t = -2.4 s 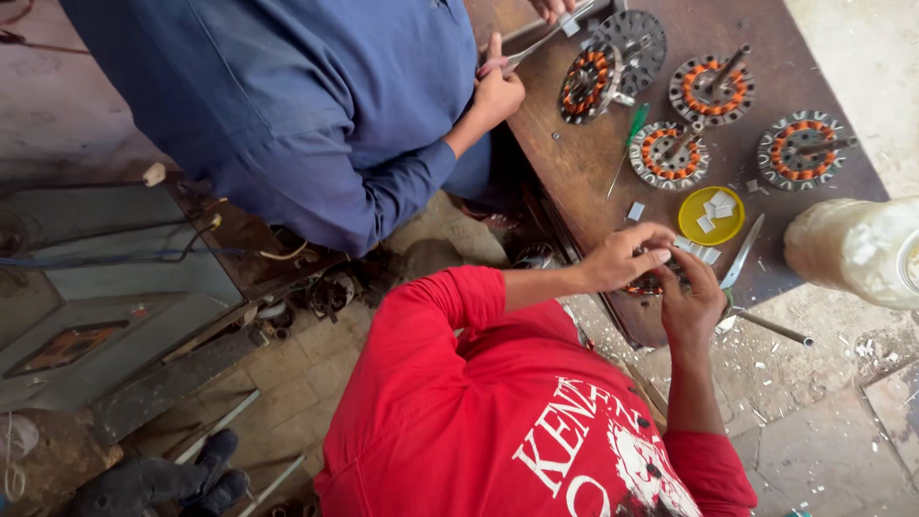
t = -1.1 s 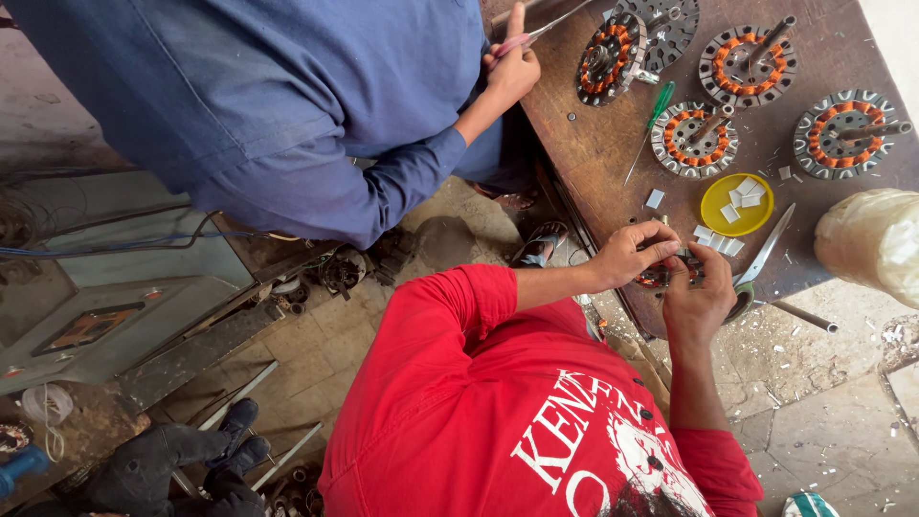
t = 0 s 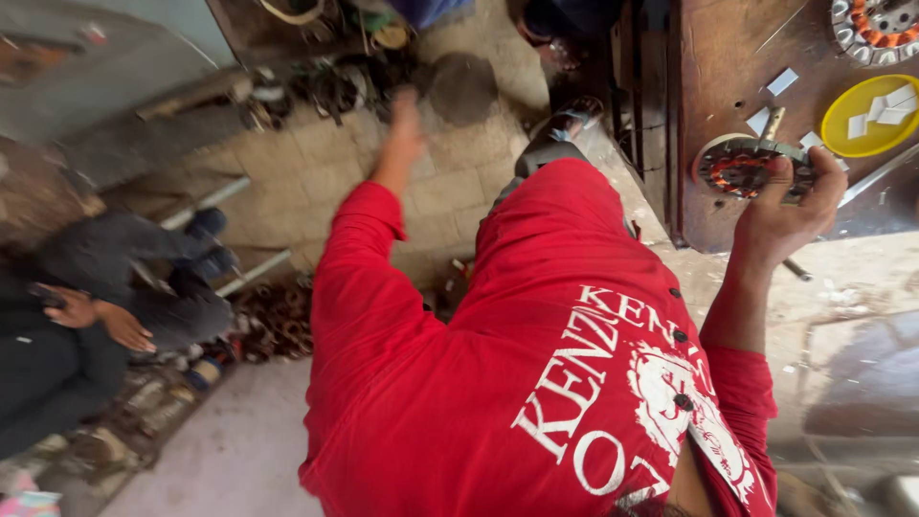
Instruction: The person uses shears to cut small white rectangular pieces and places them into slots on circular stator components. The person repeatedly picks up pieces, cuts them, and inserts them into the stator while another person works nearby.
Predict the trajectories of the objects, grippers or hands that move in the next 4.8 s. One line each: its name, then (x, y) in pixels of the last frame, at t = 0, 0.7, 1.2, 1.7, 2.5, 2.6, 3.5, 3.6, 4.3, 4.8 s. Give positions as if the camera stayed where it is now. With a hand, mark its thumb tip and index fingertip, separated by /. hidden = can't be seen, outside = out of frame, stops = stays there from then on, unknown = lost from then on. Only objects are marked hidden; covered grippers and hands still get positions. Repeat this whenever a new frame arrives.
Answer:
circular stator with orange windings: (750, 168) (731, 146) (763, 131) stops
small white rectangular piece: hidden hidden hidden hidden (788, 154) (785, 154) hidden hidden (761, 199) (789, 194)
left hand: (410, 63)/(422, 82) (471, 114)/(500, 141) (495, 85)/(513, 104) (503, 71)/(509, 89) (502, 51)/(522, 80) (501, 56)/(522, 86) (374, 153)/(364, 120) (409, 184)/(403, 158) (467, 269)/(459, 259) (451, 218)/(435, 212)
right hand: (780, 168)/(809, 154) (814, 147)/(835, 138) (796, 174)/(809, 166) (758, 136)/(775, 126) (807, 147)/(807, 142) (807, 150)/(807, 147) (861, 182)/(847, 181) (836, 200)/(822, 198) (763, 211)/(764, 203) (798, 198)/(797, 192)

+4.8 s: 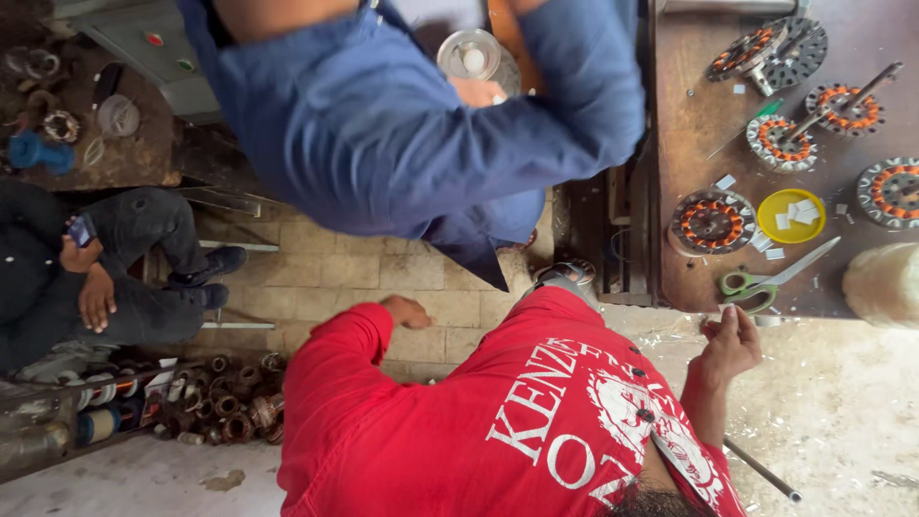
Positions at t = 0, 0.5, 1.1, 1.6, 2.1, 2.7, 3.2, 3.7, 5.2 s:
circular stator with orange windings: (712, 224) (712, 224) (712, 224) (712, 224) (712, 224) (725, 232) (705, 239) (690, 243) hidden
small white rectangular piece: (725, 307) (721, 307) (678, 310) (691, 317) (675, 311) (699, 264) (694, 254) (691, 235) hidden
left hand: (434, 321)/(419, 317) (519, 302)/(505, 302) (668, 312)/(675, 304) (683, 317)/(689, 312) (671, 307)/(670, 307) (683, 217)/(683, 203) (679, 231)/(682, 230) (669, 229)/(682, 232) (588, 254)/(590, 247)
right hand: (733, 310)/(731, 307) (727, 307)/(729, 302) (683, 317)/(680, 309) (702, 323)/(694, 316) (683, 318)/(680, 311) (696, 269)/(700, 270) (689, 257)/(694, 255) (689, 237)/(690, 241) unknown

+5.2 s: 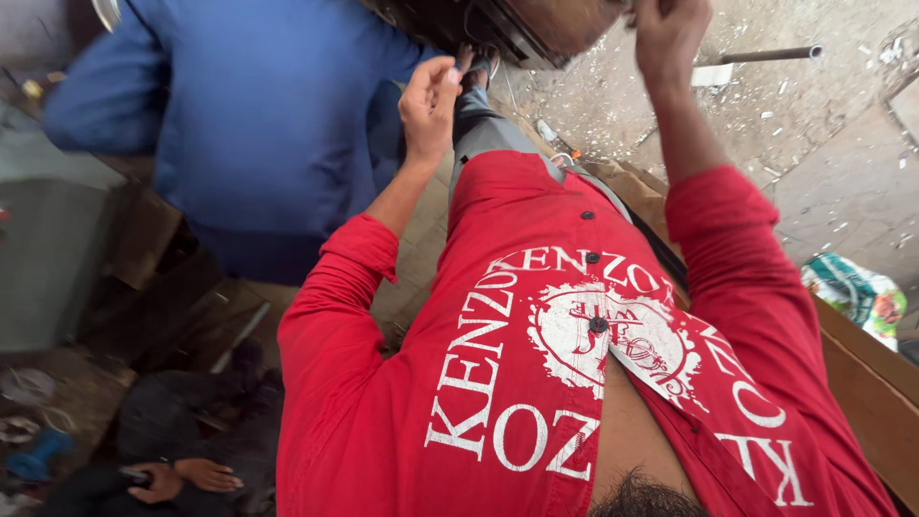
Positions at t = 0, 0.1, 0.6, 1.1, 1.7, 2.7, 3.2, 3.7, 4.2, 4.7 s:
small white rectangular piece: hidden hidden hidden (537, 208) (523, 186) (516, 112) (543, 108) (549, 115) hidden hidden
left hand: (455, 79)/(453, 67) (459, 104)/(458, 95) (461, 246)/(455, 250) (524, 219)/(520, 206) (515, 194)/(514, 184) (404, 26)/(413, 21) outside (326, 19)/(354, 13) (339, 12)/(368, 12) (333, 168)/(342, 161)

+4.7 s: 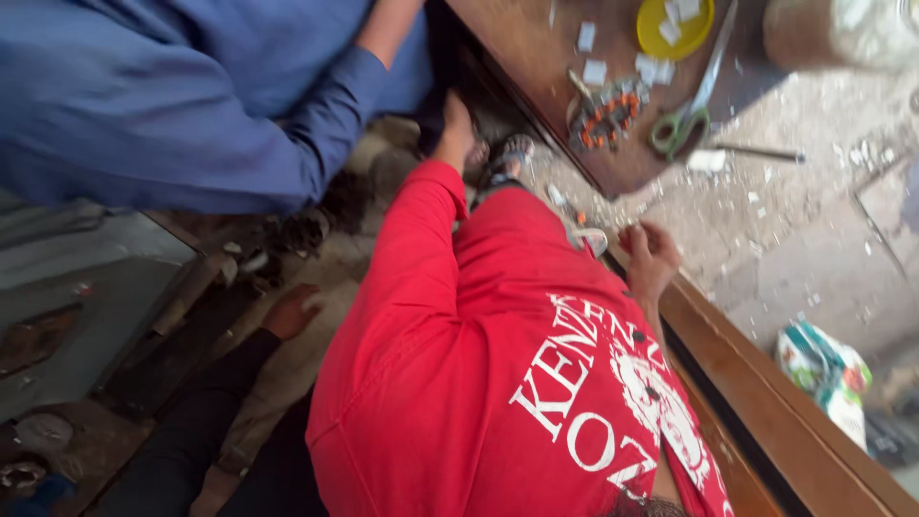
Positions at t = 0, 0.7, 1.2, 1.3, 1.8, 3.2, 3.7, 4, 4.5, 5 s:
small white rectangular piece: hidden (634, 224) (634, 214) (635, 211) hidden (635, 195) (628, 187) (624, 183) stops
left hand: (395, 212)/(400, 206) (365, 249)/(359, 243) (469, 95)/(485, 99) (473, 96)/(488, 98) (430, 75)/(429, 69) (400, 61)/(420, 66) (429, 38)/(446, 50) (434, 42)/(459, 52) outside (422, 18)/(443, 28)
right hand: (641, 227)/(642, 222) (643, 225)/(644, 220) (644, 219)/(644, 212) (647, 217)/(647, 209) (636, 209)/(636, 203) (644, 198)/(644, 193) (652, 193)/(651, 188) (645, 193)/(641, 188) (624, 177)/(621, 172) (615, 186)/(618, 174)

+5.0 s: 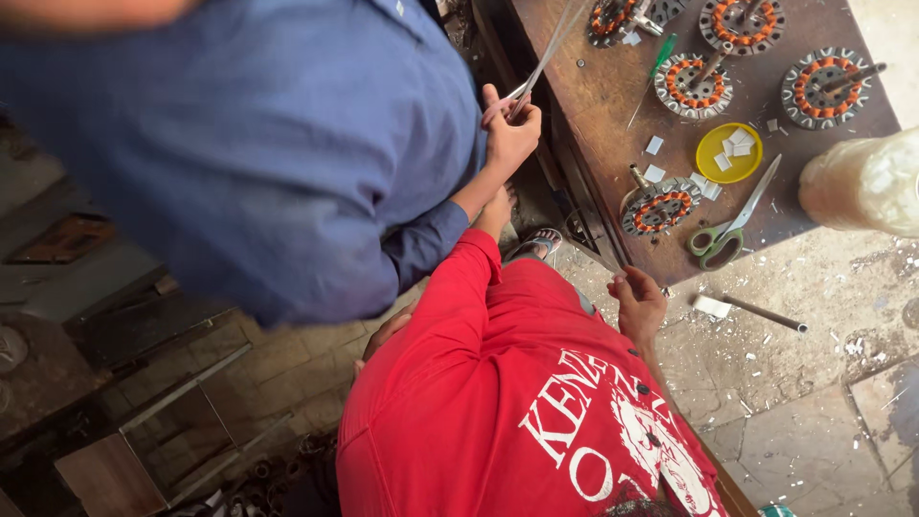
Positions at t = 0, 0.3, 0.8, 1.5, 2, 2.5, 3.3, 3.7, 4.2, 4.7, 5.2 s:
circular stator with orange windings: (661, 207) (661, 207) (661, 207) (682, 189) (647, 185) (624, 200) (638, 208) (622, 213) (609, 218) stops
small white rectangular piece: (622, 274) (619, 276) (626, 258) (596, 219) hidden hidden hidden hidden hidden hidden hidden
left hand: (490, 96)/(505, 108) (526, 185)/(529, 193) (567, 195)/(572, 179) (582, 212)/(599, 203) (587, 214)/(600, 198) (592, 215)/(600, 196) (628, 202)/(626, 186) (616, 211)/(608, 199) (574, 127)/(575, 111) stops
right hand: (620, 279)/(624, 269) (625, 279)/(626, 272) (623, 266)/(628, 260) (593, 229)/(599, 225) (601, 223)/(602, 211) (617, 215)/(618, 211) (657, 222)/(660, 221) (741, 146)/(634, 87) (710, 172)/(708, 168) (710, 144)/(700, 145) (661, 185)/(672, 182)

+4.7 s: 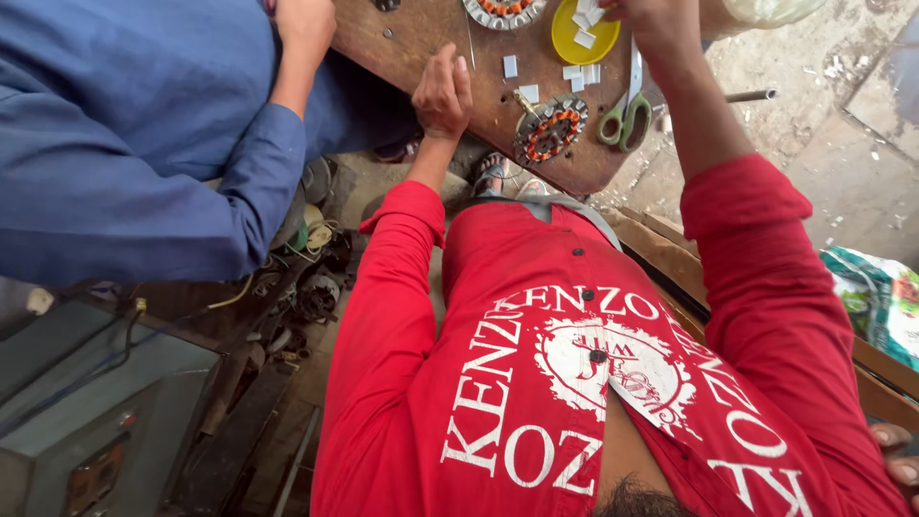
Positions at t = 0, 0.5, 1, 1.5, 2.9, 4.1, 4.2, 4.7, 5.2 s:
circular stator with orange windings: (551, 131) (551, 131) (551, 131) (552, 137) (561, 143) (574, 161) stops
green-handled shears: (632, 98) (632, 98) (632, 98) (632, 98) (632, 98) (606, 189) (611, 185) (624, 114) (623, 107)
small white rectangular piece: hidden hidden (617, 53) (609, 137) (559, 144) (583, 138) (588, 136) (560, 158) (550, 167)
left hand: (457, 61)/(450, 44) (462, 57)/(455, 42) (465, 62)/(457, 52) (547, 152)/(526, 125) (549, 150)/(548, 130) (579, 139)/(584, 127) (581, 143)/(586, 131) (554, 168)/(556, 156) (536, 171)/(538, 161)
right hand: outside (594, 43)/(605, 31) (622, 56)/(624, 49) (616, 139)/(616, 130) (576, 146)/(572, 145) (561, 235)/(599, 159) (561, 233)/(603, 157) (600, 143)/(611, 124) (563, 174)/(553, 166)

